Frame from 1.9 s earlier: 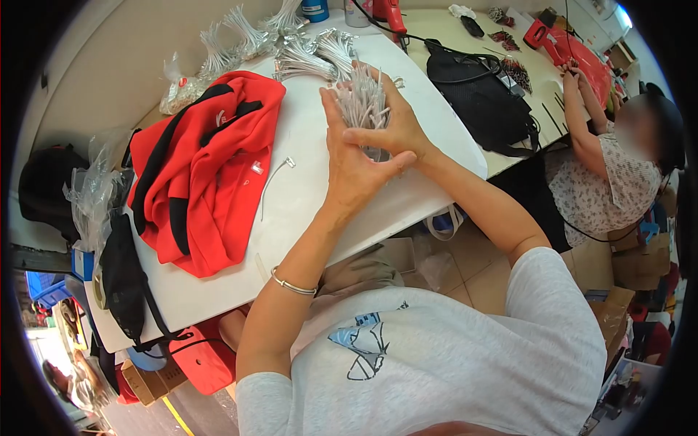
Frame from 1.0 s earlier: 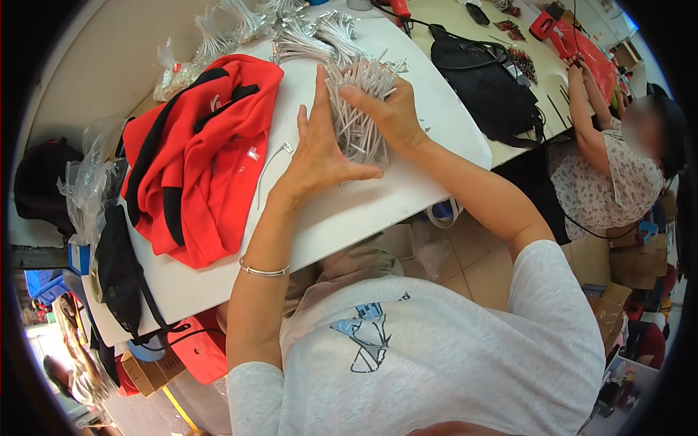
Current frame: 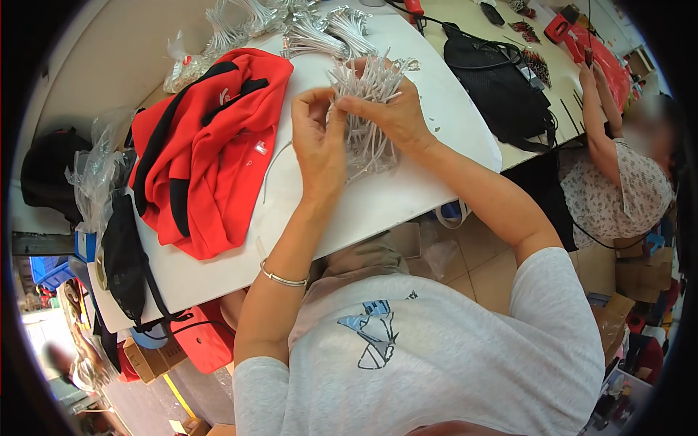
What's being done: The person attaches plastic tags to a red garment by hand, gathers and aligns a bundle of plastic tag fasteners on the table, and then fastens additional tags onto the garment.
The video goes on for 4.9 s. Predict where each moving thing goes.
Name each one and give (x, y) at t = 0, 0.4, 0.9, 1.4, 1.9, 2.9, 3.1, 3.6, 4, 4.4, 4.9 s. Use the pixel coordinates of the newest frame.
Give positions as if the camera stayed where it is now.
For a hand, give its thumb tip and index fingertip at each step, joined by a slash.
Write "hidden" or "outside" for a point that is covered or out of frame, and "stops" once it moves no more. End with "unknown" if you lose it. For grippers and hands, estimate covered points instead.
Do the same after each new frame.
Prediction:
bundle of white tag fasteners: (368, 114) (362, 107) (364, 112) (359, 108) (363, 118) (362, 110) (362, 109) (373, 96) (372, 98) (351, 121) (340, 123)
single white tag fastener: hidden hidden hidden hidden hidden (261, 152) (331, 84) hidden hidden hidden hidden
left hand: (345, 104)/(327, 82) (351, 120)/(339, 74) (316, 115)/(325, 77) (333, 64)/(336, 48) (360, 124)/(325, 101) (288, 197)/(294, 206) (325, 109)/(326, 102) (291, 95)/(279, 76) (289, 104)/(291, 79) (323, 96)/(370, 115) (343, 129)/(355, 121)
right hand: (340, 107)/(352, 69) (339, 116)/(342, 63) (354, 95)/(354, 79) (345, 113)/(338, 72) (344, 99)/(342, 89) (344, 94)/(344, 79) (342, 98)/(339, 79) (350, 81)/(352, 75) (356, 83)/(361, 82) (332, 123)/(329, 116) (358, 157)/(330, 148)

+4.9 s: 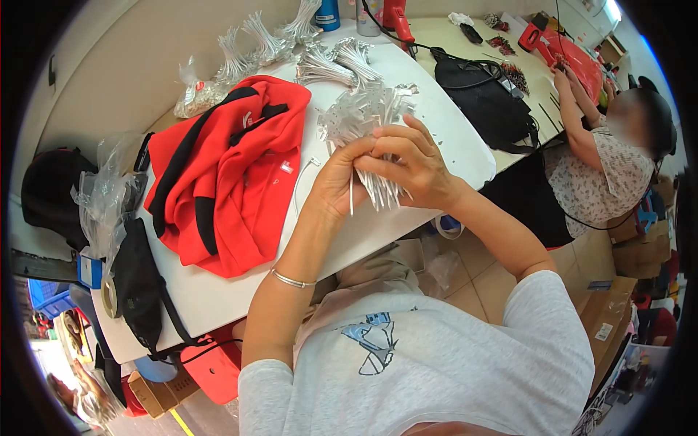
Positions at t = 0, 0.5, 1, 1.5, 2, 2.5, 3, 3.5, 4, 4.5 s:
bundle of white tag fasteners: (366, 140) (349, 138) (350, 138) (328, 137) (366, 145) (370, 151) (361, 140) (366, 142) (368, 141) (330, 131)
single white tag fastener: hidden hidden hidden hidden hidden hidden hidden (374, 73) (364, 91) (423, 128)
left hand: (369, 145)/(377, 138) (365, 147)/(373, 135) (379, 155)/(371, 127) (368, 150)/(360, 117) (376, 164)/(380, 136) (381, 170)/(380, 133) (377, 167)/(376, 132) (379, 164)/(379, 128) (376, 164)/(376, 133) (356, 142)/(356, 122)
right hand: (382, 169)/(363, 160) (381, 115)/(389, 75) (369, 146)/(368, 94) (343, 153)/(327, 102) (331, 113)/(346, 112) (297, 108)/(308, 108) (343, 79)/(340, 68) (370, 43)/(370, 35) (361, 99)/(360, 88) (436, 100)/(432, 96)

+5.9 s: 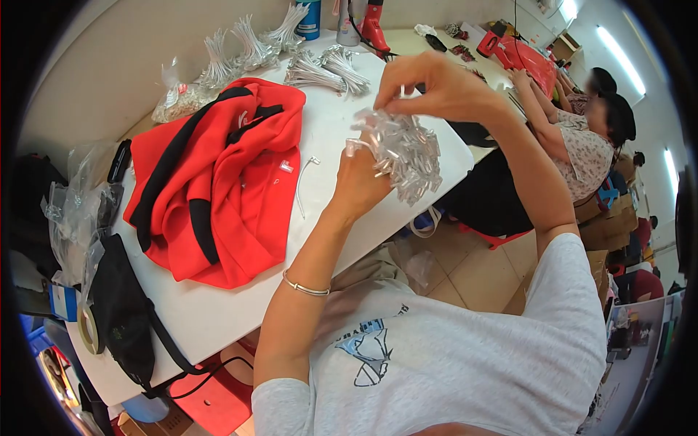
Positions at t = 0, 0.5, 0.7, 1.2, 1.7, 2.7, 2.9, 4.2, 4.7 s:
bundle of white tag fasteners: (397, 153) (394, 153) (387, 149) (370, 126) (378, 132) (358, 147) (374, 152) (355, 170) (349, 143)
left hand: (395, 163)/(391, 138) (388, 157)/(380, 135) (381, 148)/(371, 125) (379, 141)/(367, 117) (381, 145)/(382, 128) (365, 129)/(371, 124) (373, 133)/(383, 129) (342, 161)/(374, 157) (351, 170)/(395, 174)
right hand: (386, 98)/(368, 89) (343, 115)/(318, 100) (350, 127)/(333, 122) (326, 125)/(318, 108) (368, 74)/(353, 61) (409, 169)/(404, 137) (402, 167)/(392, 146) (366, 193)/(356, 180) (335, 144)/(337, 132)

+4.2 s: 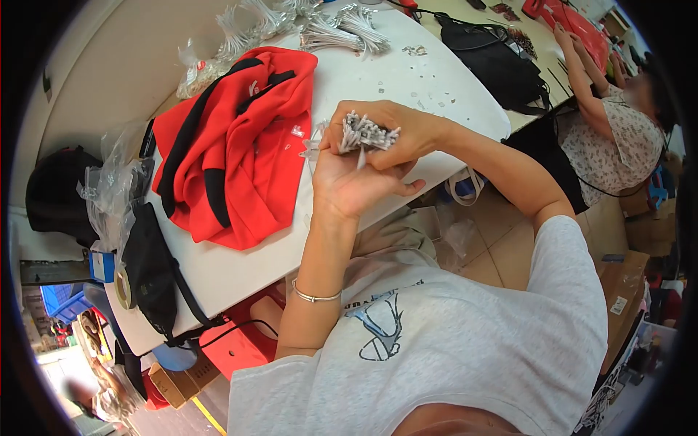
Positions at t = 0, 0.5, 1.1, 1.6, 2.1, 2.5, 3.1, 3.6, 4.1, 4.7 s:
bundle of white tag fasteners: (356, 135) (349, 107) (350, 111) (353, 112) (358, 112) (355, 115) (376, 105) (404, 95) (401, 117) (403, 81)
left hand: (346, 125)/(384, 120) (341, 137)/(399, 140) (369, 146)/(345, 112) (377, 136)/(356, 116) (370, 129)/(357, 120) (378, 135)/(330, 89) (360, 117)/(344, 98) unknown
right hand: (362, 161)/(349, 147) (334, 109)/(336, 97) (329, 113)/(335, 98) (327, 98)/(326, 79) (351, 136)/(344, 112) (341, 128)/(336, 113) (357, 113)/(356, 102) (384, 97)/(386, 86) (411, 102)/(402, 90) (410, 65)/(393, 56)

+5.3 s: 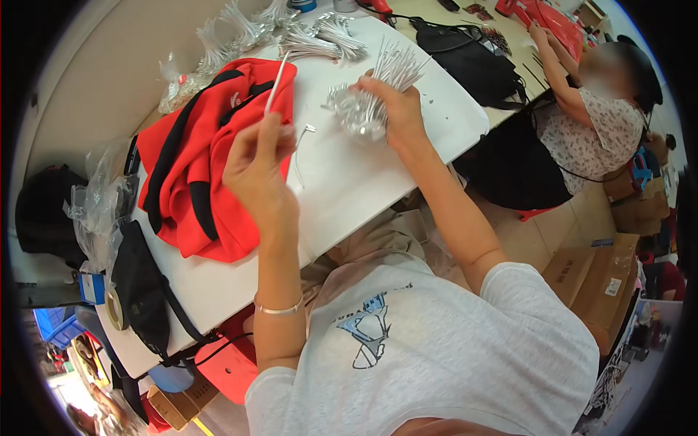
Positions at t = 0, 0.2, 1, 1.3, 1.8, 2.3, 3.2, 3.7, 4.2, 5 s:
bundle of white tag fasteners: (376, 93) (365, 103) (359, 108) (354, 107) (355, 116) (351, 112) (348, 116) (351, 114) (368, 113) (362, 114)
single white tag fastener: (274, 93) (339, 96) hidden hidden hidden hidden hidden hidden hidden hidden
left hand: (269, 119)/(276, 126) (322, 106)/(324, 114) (192, 117)/(170, 111) (192, 134)/(182, 137) (154, 228)/(156, 231) (147, 224)/(149, 229) (143, 229)/(145, 225) (277, 116)/(274, 96) (333, 106)/(333, 99) (323, 72)/(311, 65)
right hand: (371, 79)/(367, 75) (349, 93)/(341, 87) (344, 103)/(346, 100) (340, 103)/(344, 100) (336, 106)/(340, 106) (336, 108)/(340, 101) (331, 107)/(335, 104) (331, 112)/(327, 97) (349, 107)/(350, 103) (347, 110)/(345, 108)

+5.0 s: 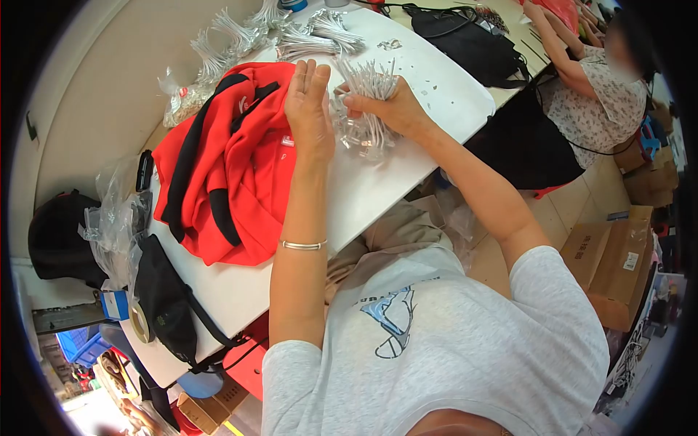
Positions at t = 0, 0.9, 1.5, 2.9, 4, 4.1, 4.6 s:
bundle of white tag fasteners: (365, 107) (364, 107) (363, 107) (372, 98) (370, 96) (367, 96) (363, 88)
left hand: (320, 68)/(307, 61) (352, 129)/(343, 122) (353, 149)/(344, 146) (390, 106)/(375, 92) (382, 101)/(324, 61) (382, 100)/(324, 60) (379, 96)/(313, 63)
right hand: (349, 104)/(347, 102) (344, 103)/(346, 102) (343, 103)/(345, 103) (357, 76)/(360, 39) (376, 115)/(374, 107) (366, 116)/(363, 105) (353, 117)/(347, 102)

